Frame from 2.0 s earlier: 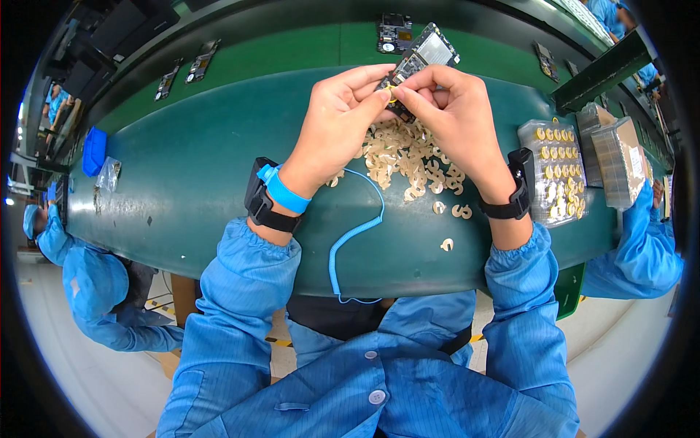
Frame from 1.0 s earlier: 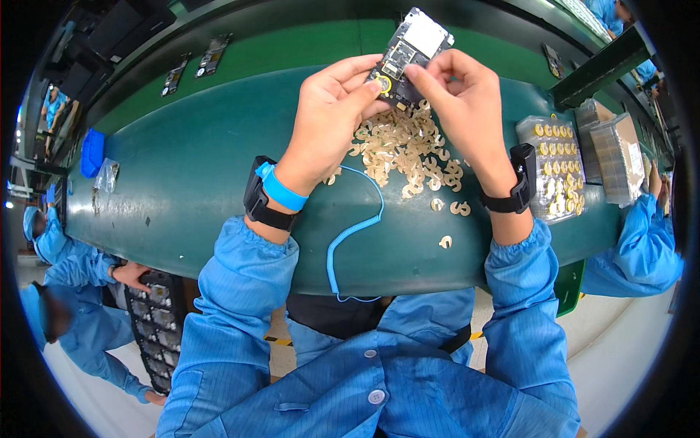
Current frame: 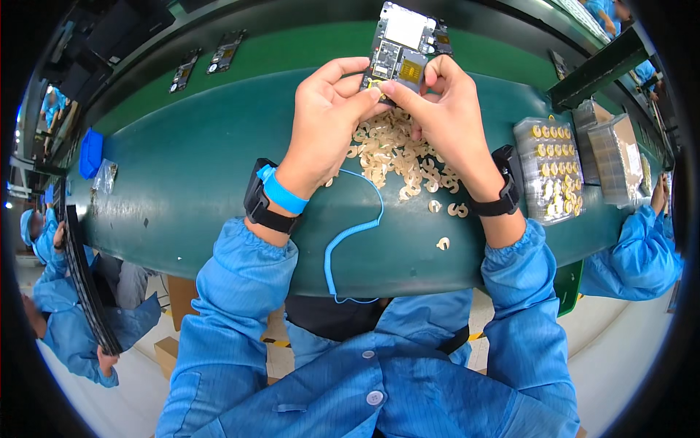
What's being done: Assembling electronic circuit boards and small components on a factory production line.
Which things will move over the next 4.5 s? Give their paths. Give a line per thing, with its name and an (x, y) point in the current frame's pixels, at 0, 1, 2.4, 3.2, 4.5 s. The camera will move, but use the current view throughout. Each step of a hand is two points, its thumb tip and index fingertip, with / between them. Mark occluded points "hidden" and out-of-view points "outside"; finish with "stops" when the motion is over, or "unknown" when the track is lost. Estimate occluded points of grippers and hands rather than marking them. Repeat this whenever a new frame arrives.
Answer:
black circuit board with silver shield: (399, 51) (402, 44) (386, 20) (498, 19) (498, 19)
black circuit board with silver shield: (440, 38) (440, 38) (440, 38) (432, 14) (390, 72)
yellow-rimmed coin cell battery: (375, 88) (383, 86) (379, 32) (498, 34) (498, 34)
left hand: (376, 87)/(374, 63) (376, 87)/(375, 60) (369, 92)/(373, 71) (386, 85)/(394, 76) (380, 87)/(393, 75)
right hand: (388, 86)/(428, 90) (394, 79)/(425, 81) (425, 32)/(427, 25) (470, 40)/(471, 34) (551, 158)/(552, 144)

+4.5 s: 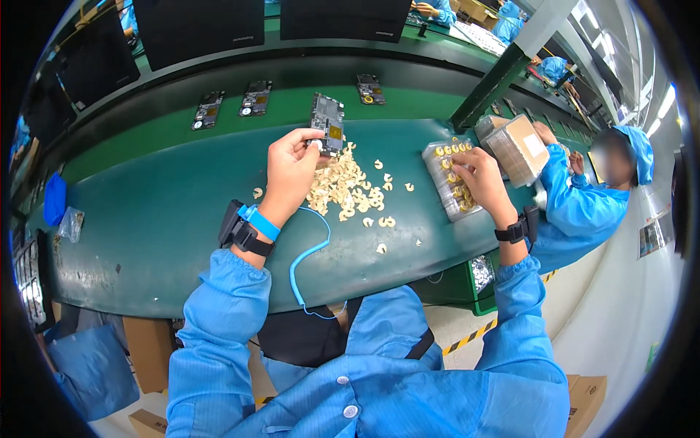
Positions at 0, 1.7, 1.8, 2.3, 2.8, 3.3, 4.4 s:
black circuit board with silver shield: (327, 124) (309, 119) (310, 114) (323, 123) stops
yellow-rimmed coin cell battery: hidden (316, 138) (315, 138) (316, 152) (319, 152) (315, 142) (318, 142)
left hand: (317, 142)/(325, 133) (315, 146)/(317, 145) (316, 144)/(317, 144) (315, 152)/(314, 153) (314, 150)/(314, 146) (309, 144)/(314, 142) (312, 142)/(319, 142)
right hand: (456, 170)/(455, 160) (329, 135)/(324, 136) (326, 137)/(321, 136) (329, 156)/(327, 151) (330, 157)/(332, 154) (331, 152)/(334, 151) (333, 147)/(329, 138)

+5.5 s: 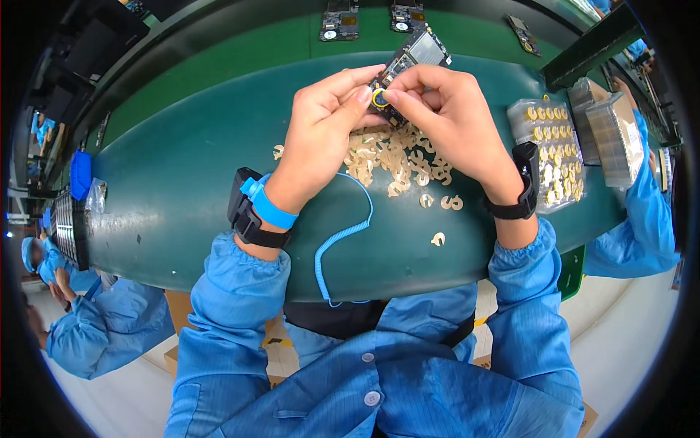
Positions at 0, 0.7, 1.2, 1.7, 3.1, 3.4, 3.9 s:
black circuit board with silver shield: (409, 71) (410, 71) (410, 69) (405, 61) (410, 47) (407, 38) (388, 23)
yellow-rimmed coin cell battery: (381, 97) (379, 95) (375, 95) (375, 90) (367, 78) (362, 70) (340, 38)
left hand: (370, 87)/(383, 68) (379, 93)/(384, 62) (375, 91)/(381, 64) (366, 87)/(378, 60) (363, 76)/(366, 54) (363, 68)/(365, 47) (338, 68)/(322, 47)
right hand: (393, 95)/(397, 99) (391, 95)/(398, 97) (390, 97)/(397, 98) (391, 95)/(396, 91) (395, 82)/(394, 83) (391, 68)/(398, 82) (389, 10)/(403, 21)

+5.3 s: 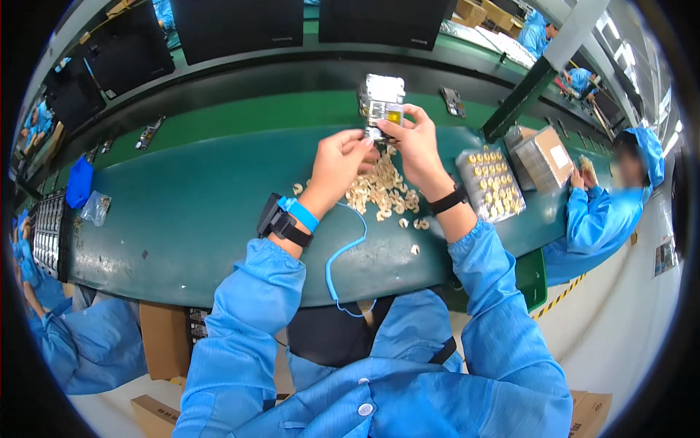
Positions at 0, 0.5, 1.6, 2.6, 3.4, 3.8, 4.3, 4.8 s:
black circuit board with silver shield: (383, 107) (369, 107) (389, 133) (371, 130) (375, 131) (377, 134) (379, 131) (384, 132)
yellow-rimmed coin cell battery: hidden hidden (462, 158) (361, 132) (361, 133) (371, 142) stops
left hand: (369, 139)/(372, 137) (347, 127)/(354, 123) (367, 148)/(377, 147) (357, 135)/(361, 136) (356, 135)/(362, 134) (365, 145)/(366, 144) (366, 144)/(372, 150) (365, 145)/(370, 138)
right hand: (381, 122)/(394, 108) (497, 165)/(499, 161) (470, 160)/(470, 159) (372, 138)/(369, 133) (380, 142)/(381, 138) (381, 147)/(383, 131) (377, 153)/(379, 145) (379, 142)/(379, 141)

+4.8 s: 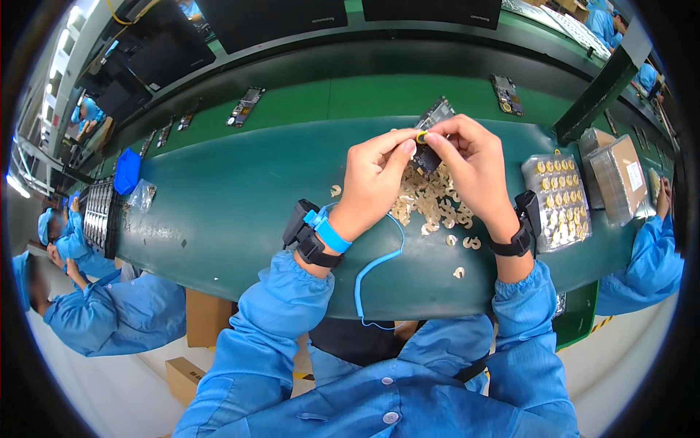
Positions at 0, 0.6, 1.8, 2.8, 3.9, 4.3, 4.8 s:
black circuit board with silver shield: (432, 135) (438, 126) (440, 133) (441, 129) (434, 120) (435, 121) (430, 117)
yellow-rimmed coin cell battery: (422, 138) (414, 146) (416, 149) (414, 148) (409, 141) (408, 140) (403, 135)
right hand: (430, 141)/(432, 139) (422, 146)/(425, 148) (424, 149)/(428, 148) (422, 149)/(428, 146) (422, 148)/(421, 139) (421, 146)/(421, 138) (444, 122)/(458, 125)

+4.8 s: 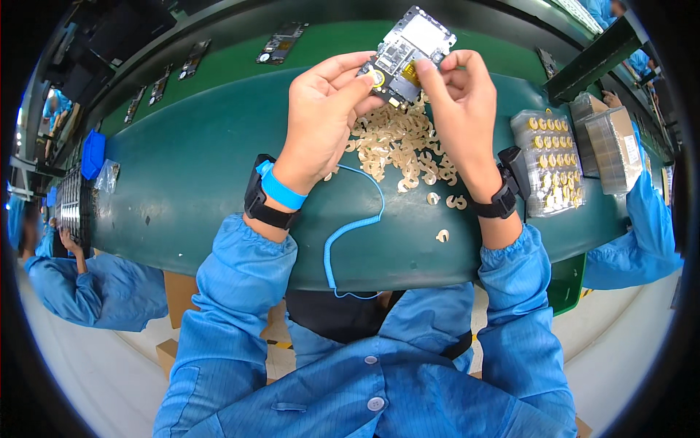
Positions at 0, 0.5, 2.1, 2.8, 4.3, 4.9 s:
black circuit board with silver shield: (408, 58) (409, 57) (413, 50) (436, 54) (471, 35) (471, 35)
black circuit board with silver shield: (282, 42) (282, 42) (282, 42) (282, 42) (365, 24) (388, 43)
yellow-rimmed coin cell battery: (375, 78) (379, 80) (381, 77) (403, 79) hidden hidden
left hand: (371, 75)/(376, 55) (376, 79)/(379, 58) (389, 81)/(383, 57) (393, 97)/(397, 69) (364, 83)/(349, 66) (372, 75)/(381, 68)
right hand: (424, 64)/(440, 68) (413, 70)/(431, 77) (414, 73)/(431, 78) (438, 77)/(453, 79) (384, 13)/outside (513, 50)/(513, 34)

